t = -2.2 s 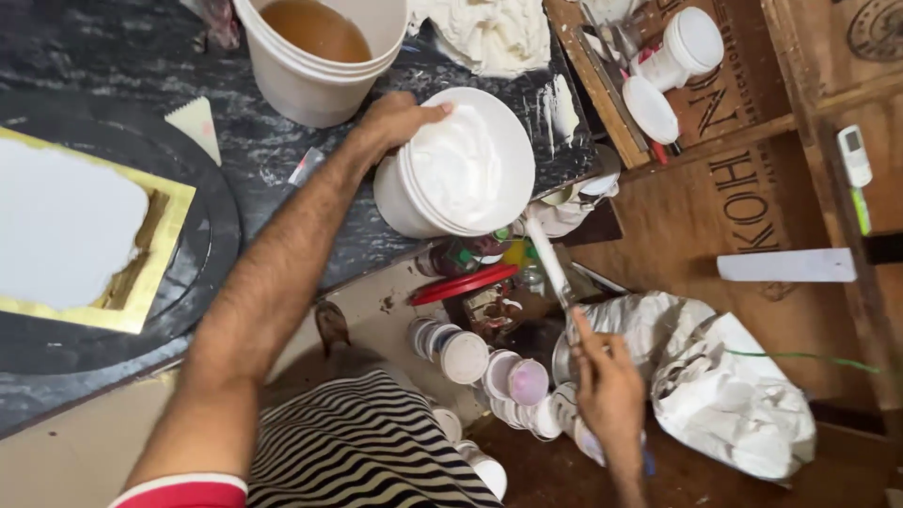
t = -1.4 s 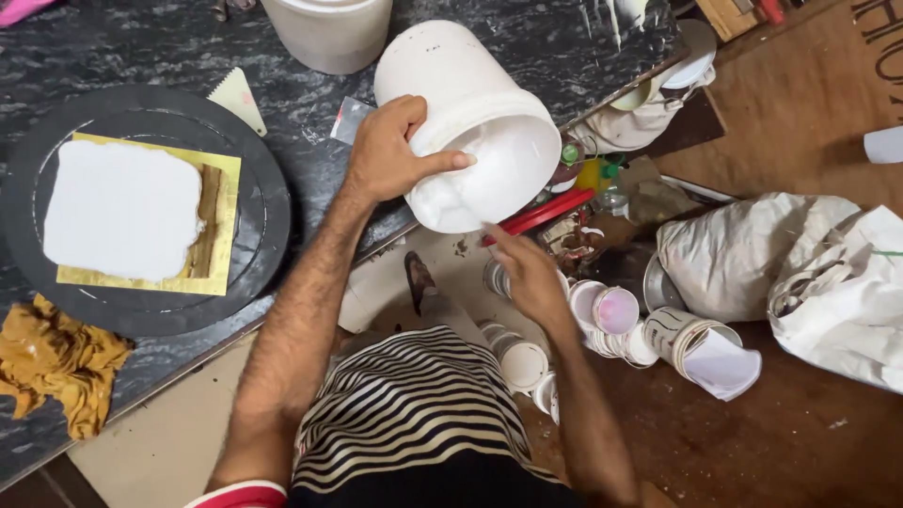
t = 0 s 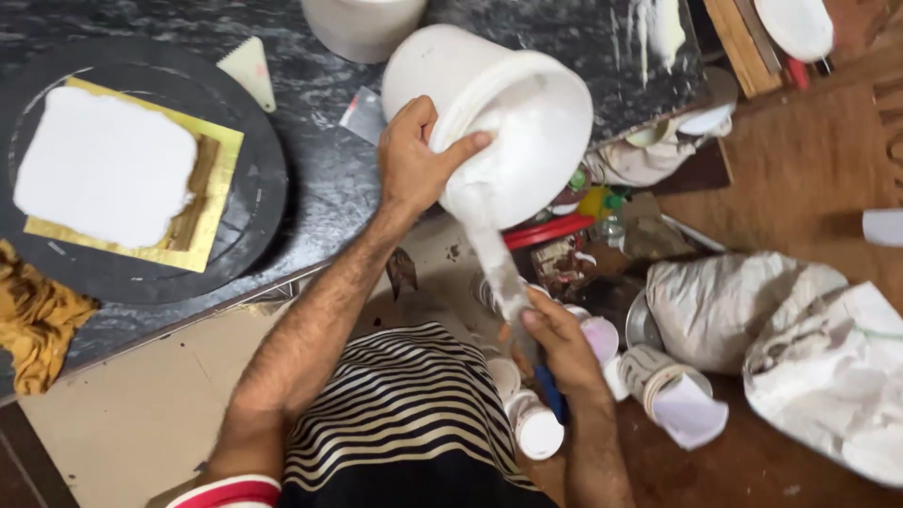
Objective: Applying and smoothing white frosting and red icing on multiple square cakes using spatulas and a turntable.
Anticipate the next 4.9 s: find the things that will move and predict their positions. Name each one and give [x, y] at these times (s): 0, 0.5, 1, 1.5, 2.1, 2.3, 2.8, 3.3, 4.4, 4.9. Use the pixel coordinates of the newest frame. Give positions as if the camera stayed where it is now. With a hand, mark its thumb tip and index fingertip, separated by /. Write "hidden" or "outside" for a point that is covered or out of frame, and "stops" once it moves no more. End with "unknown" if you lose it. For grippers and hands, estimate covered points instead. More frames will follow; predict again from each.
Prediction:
white bucket of white frosting: [488, 124] [463, 109] [469, 97] [469, 97] [469, 97] [469, 97] [469, 97] [469, 97] [469, 97] [512, 135]
blue-handled icing spatula: [516, 310] [598, 247] [97, 163] outside outside outside outside outside [570, 242] [570, 231]
black round cake turntable: [130, 172] [130, 172] [119, 179] [119, 168] [109, 161] [108, 161] [111, 151] [104, 158] [158, 168] [158, 168]
white frosted square cake on gold board: [113, 169] [113, 169] [103, 156] [101, 151] [95, 149] [93, 149] [97, 139] [87, 141] [146, 157] [146, 157]
left hand: [491, 142]/[438, 143] [382, 142]/[381, 157] [139, 267]/[139, 257] [115, 251]/[114, 254] [100, 253]/[81, 245] [88, 252]/[74, 243] [79, 242]/[66, 232] [26, 220]/[4, 212] [372, 232]/[388, 246] [527, 173]/[486, 137]
right hand: [526, 317]/[514, 290] [609, 277]/[590, 251] [124, 183]/[73, 134] outside outside outside outside outside [576, 241]/[566, 256] [580, 254]/[560, 223]

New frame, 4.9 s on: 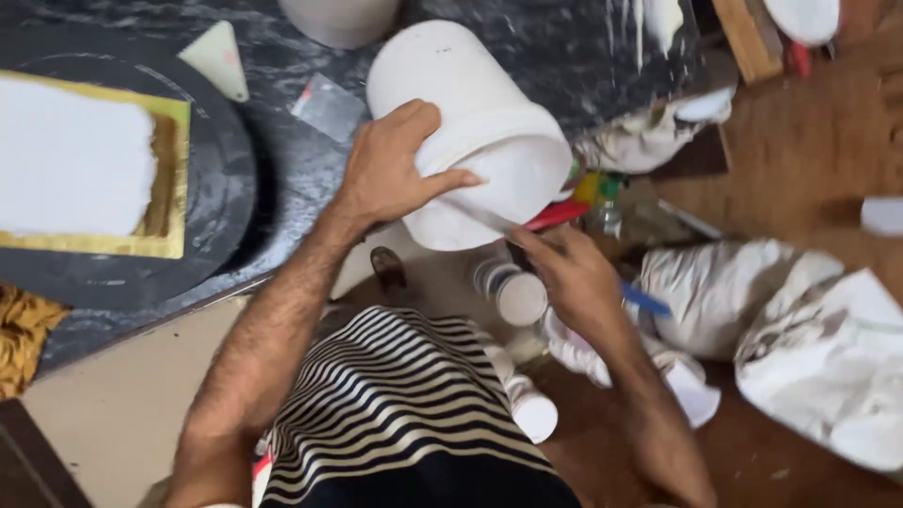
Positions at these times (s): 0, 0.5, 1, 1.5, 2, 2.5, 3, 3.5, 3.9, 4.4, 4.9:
white bucket of white frosting: [466, 134] [450, 127] [455, 144] [448, 114] [424, 97] stops
blue-handled icing spatula: [525, 237] [484, 239] [522, 285] [508, 310] [449, 203] outside outside outside outside outside [249, 209]
black round cake turntable: [85, 167] [85, 167] [85, 167] [85, 167] [85, 163] [37, 178] [26, 172] [23, 160] [22, 166] [46, 147] [73, 148]
white frosted square cake on gold board: [68, 159] [68, 159] [68, 159] [68, 159] [70, 144] outside outside outside outside [10, 133] [47, 139]
left hand: [473, 179]/[430, 140] [457, 170]/[396, 160] [468, 217]/[420, 178] [407, 115]/[369, 141] [213, 257]/[227, 230] [47, 260]/[78, 249] [54, 244]/[78, 247] [36, 236]/[60, 241] outside/[22, 235] outside [48, 245]/[73, 232]
right hand: [537, 261]/[514, 230] [479, 265]/[487, 228] [541, 312]/[501, 273] [510, 326]/[492, 301] [476, 239]/[457, 176] outside outside outside outside outside [305, 228]/[223, 207]

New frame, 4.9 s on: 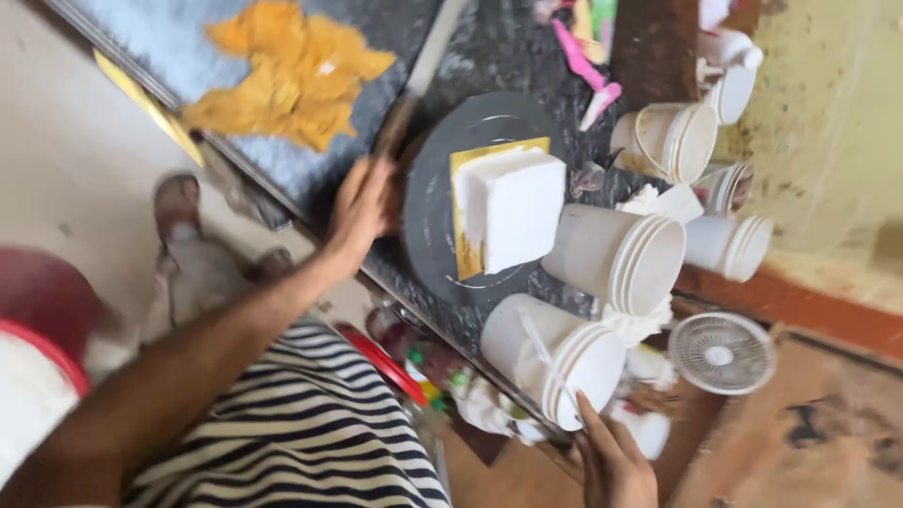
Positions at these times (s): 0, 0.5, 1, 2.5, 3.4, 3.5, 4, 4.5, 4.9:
white bucket of white frosting: [553, 360] [565, 361] [570, 397] [562, 360] stops
blue-handled icing spatula: [567, 392] outside [486, 443] outside [564, 184] [558, 183] [546, 188] [527, 205] [507, 202]
black round cake turntable: [487, 200] [487, 200] [487, 200] [487, 200] [493, 185] [494, 188] [496, 182] [493, 180] [488, 179]
white frosted square cake on gold board: [511, 209] [511, 209] [511, 209] [511, 209] [525, 199] [526, 200] [529, 192] stops
left hand: [381, 166]/[393, 177] [572, 369]/[544, 329] [572, 446]/[568, 406] [525, 372]/[510, 355] [440, 220]/[419, 211] [441, 223]/[421, 211] [444, 214]/[422, 197] [443, 200]/[423, 181] [440, 168]/[424, 140]
right hand: [584, 436]/[580, 395] outside [486, 463]/[493, 440] outside/[535, 497] [595, 198]/[557, 175] [595, 195]/[557, 173] [584, 201]/[549, 175] [563, 221]/[541, 199] [580, 223]/[516, 194]

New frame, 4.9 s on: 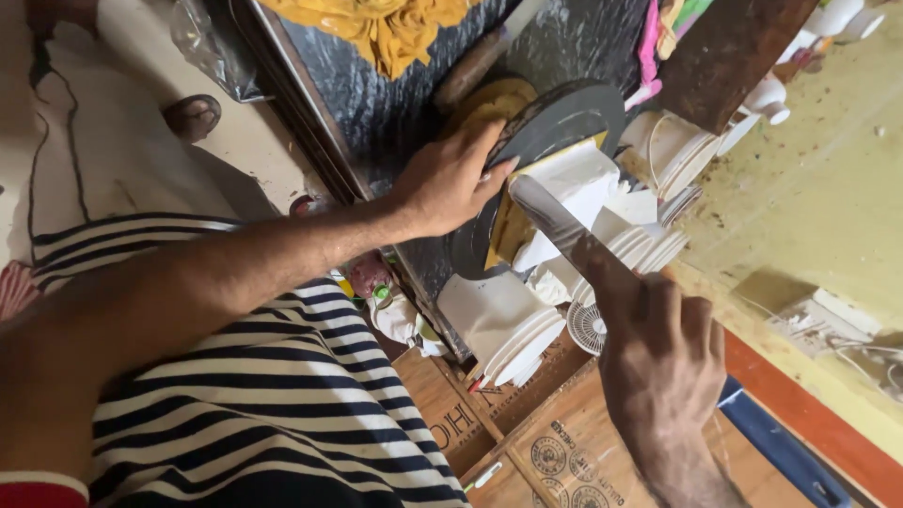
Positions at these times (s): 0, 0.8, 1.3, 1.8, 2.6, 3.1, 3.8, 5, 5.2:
white bucket of white frosting: [502, 327] [502, 327] [507, 338] [507, 356] [497, 355] [510, 330] stops
blue-handled icing spatula: [581, 248] [553, 404] [460, 464] [412, 416] [424, 419] [468, 454] [619, 295] [588, 278] [583, 262]
black round cake turntable: [536, 178] [522, 196] [522, 196] [522, 196] [522, 196] [522, 196] [537, 197] [545, 194] [544, 194]
white frosted square cake on gold board: [562, 200] [538, 217] [538, 217] [538, 217] [538, 217] [538, 217] [561, 214] stops
left hand: [510, 165]/[501, 123] [426, 195]/[423, 179] [534, 356]/[522, 330] [515, 406]/[521, 378] [500, 416]/[512, 385] [482, 343]/[475, 316] [491, 231]/[483, 194] [506, 214]/[503, 148] [509, 210]/[507, 144]
right hand: [645, 301]/[600, 250] [536, 426]/[554, 402] [440, 488]/[465, 468] [417, 415]/[425, 393] [411, 441]/[430, 417] [463, 475]/[470, 445] [639, 342]/[633, 301] [618, 325]/[589, 274] [627, 303]/[602, 259]

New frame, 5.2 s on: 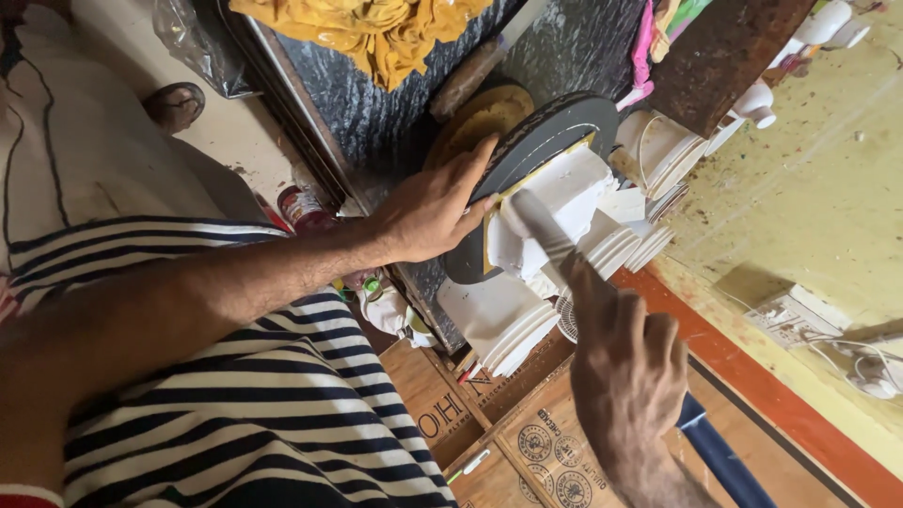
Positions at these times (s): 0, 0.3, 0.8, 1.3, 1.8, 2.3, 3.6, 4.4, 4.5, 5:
blue-handled icing spatula: [567, 260] [576, 263] [541, 326] [516, 388] [465, 450] [421, 410] [497, 304] [515, 306] [506, 298] [530, 326]
black round cake turntable: [528, 186] [523, 188] [527, 185] [480, 157] [487, 183] [458, 131] [490, 189] [490, 194] [490, 192] [487, 188]
white frosted square cake on gold board: [552, 207] [548, 211] [547, 212] [498, 179] [497, 199] [472, 144] [506, 209] [509, 213] [508, 210] [507, 205]
left hand: [490, 204]/[489, 132] [506, 178]/[508, 112] [527, 151]/[535, 97] [455, 156]/[463, 103] [454, 227]/[452, 198] [433, 162]/[428, 87] [447, 223]/[437, 194] [442, 232]/[435, 203] [436, 232]/[429, 204] [423, 260]/[412, 234]
right hand: [612, 304]/[587, 258] [623, 306]/[596, 264] [574, 373]/[549, 332] [484, 405]/[514, 397] [440, 483]/[463, 463] [419, 423]/[407, 428] [463, 341]/[489, 320] [484, 336]/[502, 319] [474, 331]/[497, 312] [497, 356]/[519, 341]

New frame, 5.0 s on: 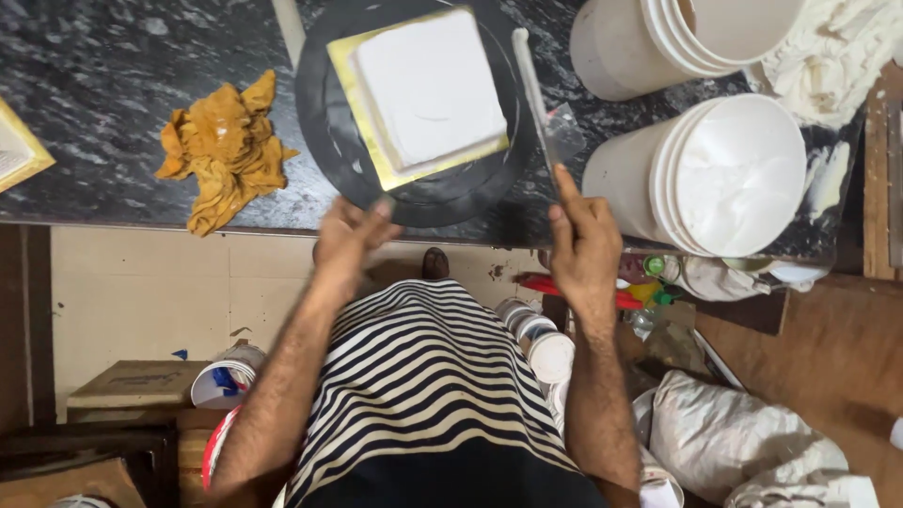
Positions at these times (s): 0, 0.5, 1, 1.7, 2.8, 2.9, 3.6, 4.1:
blue-handled icing spatula: [547, 144] [487, 154] [537, 153] [510, 122] [453, 179] [476, 160] [447, 166] [524, 151]
left hand: [386, 207]/[379, 199] [347, 180]/[343, 170] [374, 206]/[362, 200] [359, 188]/[351, 194] [372, 198]/[367, 203] [391, 210]/[381, 210] [375, 200]/[363, 210] [362, 186]/[352, 186]
right hand: [554, 207]/[561, 169] [503, 212]/[503, 172] [547, 210]/[550, 170] [520, 178]/[521, 138] [483, 227]/[476, 190] [498, 217]/[495, 178] [480, 225]/[474, 184] [535, 203]/[538, 165]

